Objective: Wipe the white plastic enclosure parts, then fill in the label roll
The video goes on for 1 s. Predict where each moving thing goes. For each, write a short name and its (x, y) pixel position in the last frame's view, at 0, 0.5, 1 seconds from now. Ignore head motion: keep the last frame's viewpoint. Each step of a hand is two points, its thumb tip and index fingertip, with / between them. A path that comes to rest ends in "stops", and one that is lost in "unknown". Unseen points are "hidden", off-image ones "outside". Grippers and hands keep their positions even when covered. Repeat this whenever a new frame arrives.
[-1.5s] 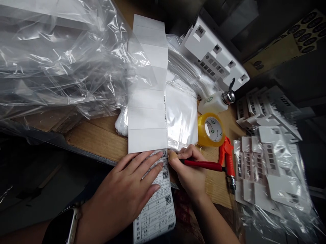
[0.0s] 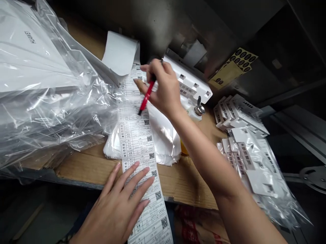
red pen: (149, 91) (190, 180) (185, 175)
right hand: (140, 81)/(144, 82) (168, 167)/(174, 168) (161, 167)/(174, 175)

